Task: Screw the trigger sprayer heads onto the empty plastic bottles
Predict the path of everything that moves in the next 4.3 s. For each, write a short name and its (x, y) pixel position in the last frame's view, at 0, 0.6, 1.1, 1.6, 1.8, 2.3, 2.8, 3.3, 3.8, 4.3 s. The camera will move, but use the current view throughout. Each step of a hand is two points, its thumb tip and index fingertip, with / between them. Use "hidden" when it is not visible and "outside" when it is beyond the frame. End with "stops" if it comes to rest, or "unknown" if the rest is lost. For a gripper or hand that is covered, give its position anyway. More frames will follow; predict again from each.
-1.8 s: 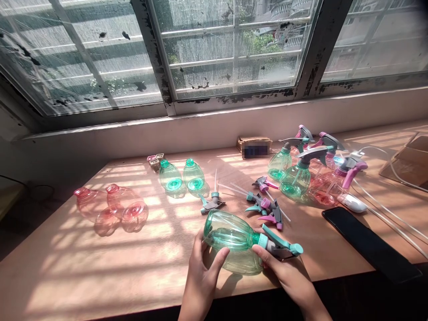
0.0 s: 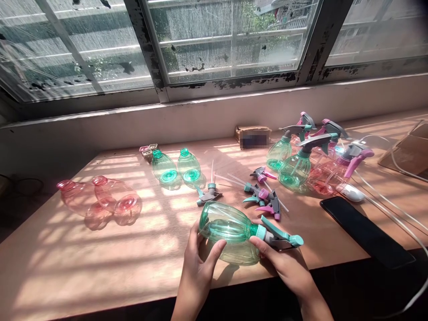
right hand: (252, 234)/(250, 223) (251, 234)/(252, 234) (252, 235)/(252, 235) (252, 236)/(251, 233) (252, 235)/(252, 235) (252, 234)/(252, 235) (252, 234)/(252, 233) (251, 235)/(252, 236) (253, 234)/(250, 221) (252, 235)/(253, 231)

